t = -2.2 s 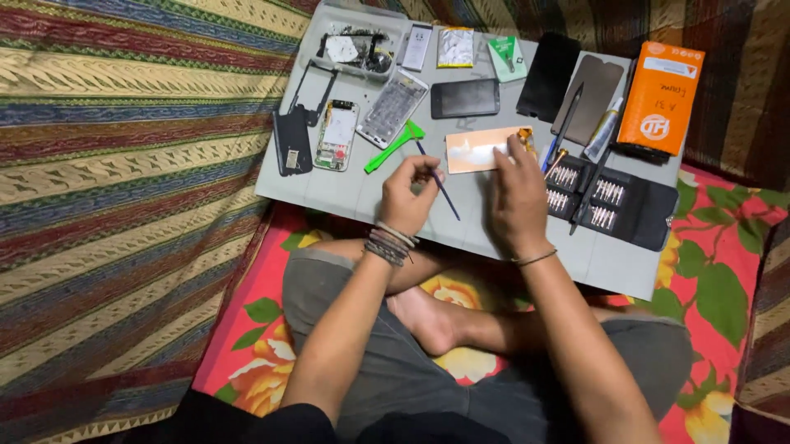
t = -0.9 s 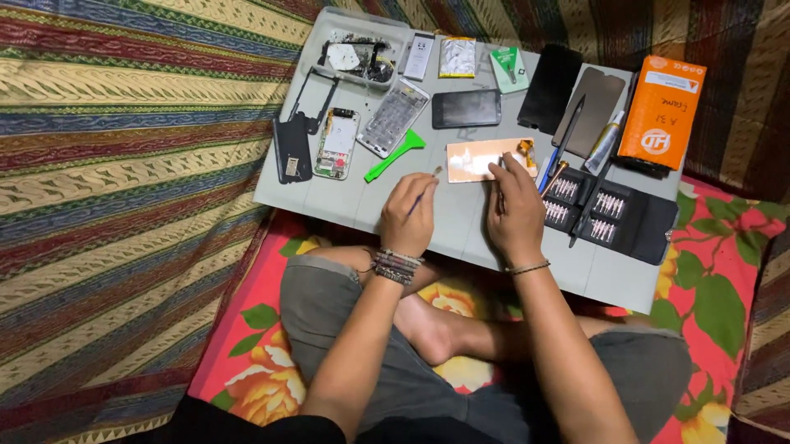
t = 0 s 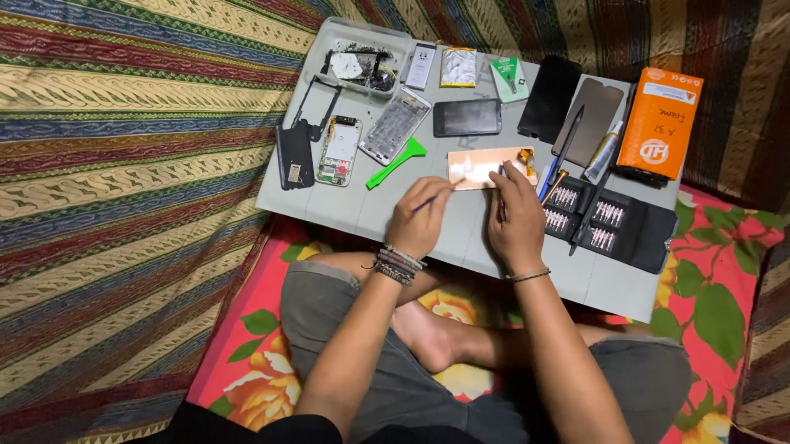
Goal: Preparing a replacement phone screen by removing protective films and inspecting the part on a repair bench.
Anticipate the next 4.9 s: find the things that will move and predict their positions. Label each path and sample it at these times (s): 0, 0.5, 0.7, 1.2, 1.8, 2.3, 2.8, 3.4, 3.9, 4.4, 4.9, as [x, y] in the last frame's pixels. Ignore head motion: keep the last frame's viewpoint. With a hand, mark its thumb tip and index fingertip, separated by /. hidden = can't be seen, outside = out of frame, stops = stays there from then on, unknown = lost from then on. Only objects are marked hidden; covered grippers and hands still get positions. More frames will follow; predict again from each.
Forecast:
thin blue-handled brush: [433, 199] [425, 189] [431, 184] [431, 191] [427, 207] [426, 208] [426, 195] [458, 195] stops
flat silver pry tool: [501, 195] [503, 194] [502, 194] [505, 193] [506, 194] [506, 193] [505, 196] [498, 202] [491, 206] [516, 183] [501, 182]
left hand: [443, 190]/[455, 193] [443, 179]/[450, 180] [445, 169]/[450, 168] [444, 176]/[451, 174] [441, 198]/[446, 200] [441, 196]/[450, 198] [439, 182]/[445, 184] [466, 188]/[478, 183] stops
right hand: [497, 189]/[490, 176] [498, 190]/[490, 176] [498, 190]/[491, 177] [497, 189]/[491, 176] [498, 188]/[490, 176] [498, 189]/[491, 177] [498, 189]/[490, 177] [494, 193]/[495, 173] [499, 214]/[484, 187] [521, 186]/[503, 163] [506, 187]/[491, 164]

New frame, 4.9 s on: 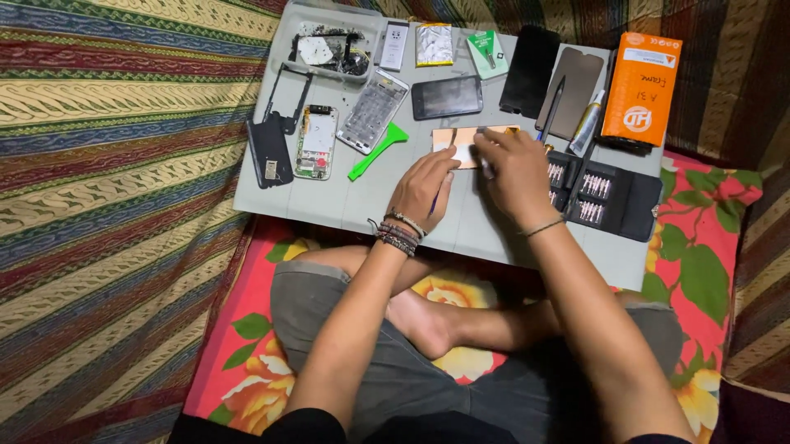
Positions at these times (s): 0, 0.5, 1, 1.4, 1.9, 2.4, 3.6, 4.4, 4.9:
copper-backed phone screen: [473, 146] [466, 170] [478, 154] [478, 154] [478, 154] [479, 165] [455, 157] [391, 177] [399, 187]
thin blue-handled brush: [442, 179] [437, 178] [396, 225] [417, 217] [516, 230] [556, 273] [515, 191] [495, 221] [486, 170]
flat silver pry tool: [485, 160] [540, 183] [506, 230] [518, 201] [474, 201] stops
left hand: [451, 171]/[460, 163] [445, 170]/[454, 160] [403, 222]/[412, 210] [425, 210]/[431, 197] [520, 255]/[498, 186] [451, 188]/[469, 136] [426, 161]/[453, 152] [360, 177]/[397, 165] [367, 186]/[408, 176]
right hand: [489, 163]/[472, 140] [533, 173]/[527, 150] [499, 243]/[489, 216] [485, 235]/[497, 195] [510, 222]/[504, 207] [546, 263]/[542, 245] [493, 177]/[476, 165] [476, 215]/[457, 207] [466, 161]/[450, 157]

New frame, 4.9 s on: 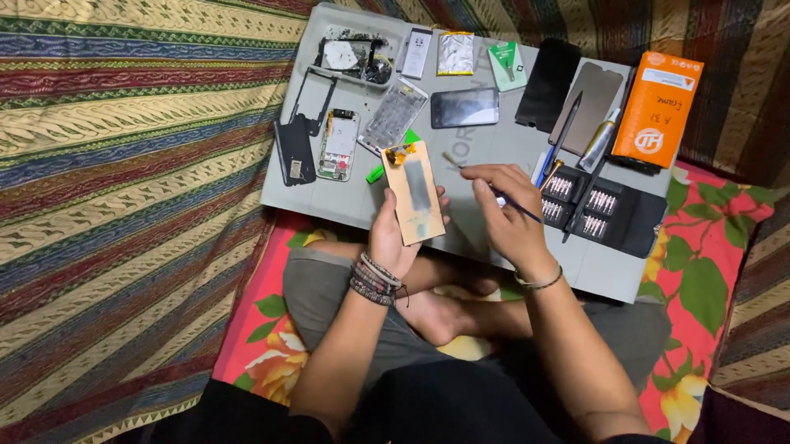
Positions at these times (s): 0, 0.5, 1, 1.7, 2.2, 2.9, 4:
copper-backed phone screen: [412, 192] [352, 203] [345, 209] [337, 209] stops
thin blue-handled brush: [495, 190] [482, 193] [428, 221] [394, 221] [430, 220] [462, 228] [465, 207]
left hand: [382, 186]/[421, 177] [328, 203]/[359, 193] [328, 213]/[349, 201] [326, 215]/[341, 197] [333, 215]/[337, 192] stops
right hand: [477, 180]/[461, 174] [475, 189]/[471, 183] [419, 217]/[407, 210] [389, 223]/[376, 216] [427, 217]/[416, 207] [455, 229]/[441, 226] [452, 206]/[440, 196]

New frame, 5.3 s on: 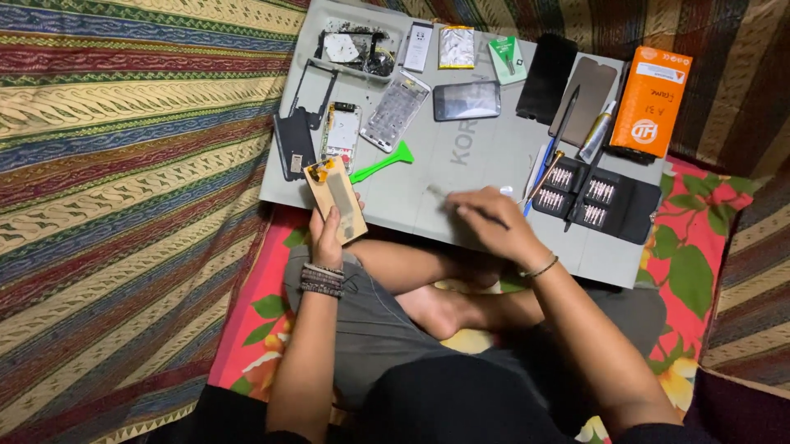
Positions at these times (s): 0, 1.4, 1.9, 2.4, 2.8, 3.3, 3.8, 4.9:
copper-backed phone screen: [336, 200] [489, 166] [589, 87] [592, 98] [590, 100] [592, 84] [518, 77] [524, 90]
thin blue-handled brush: [473, 208] [527, 197] [608, 120] [618, 113] [615, 120] [612, 120] [631, 106] [635, 137]
black phone screen panel: [547, 78] [547, 78] [547, 78] [556, 76] [569, 72] [543, 72] [549, 72] [555, 81]
grey phone screen with yellow back: [584, 101] [584, 101] [584, 101] [584, 101] [584, 101] [584, 101] [584, 101] [572, 114]
left hand: [332, 206]/[330, 185] [490, 185]/[456, 158] [479, 188]/[480, 175] [546, 124]/[529, 97] [545, 108]/[549, 82] [530, 99]/[524, 103] [521, 89]/[489, 88] [526, 101]/[496, 98]
right hand: [461, 209]/[446, 200] [505, 196]/[514, 175] [595, 116]/[618, 89] [596, 126]/[615, 98] [595, 127]/[619, 100] [598, 110]/[617, 91] [606, 110]/[617, 95] [626, 132]/[638, 112]

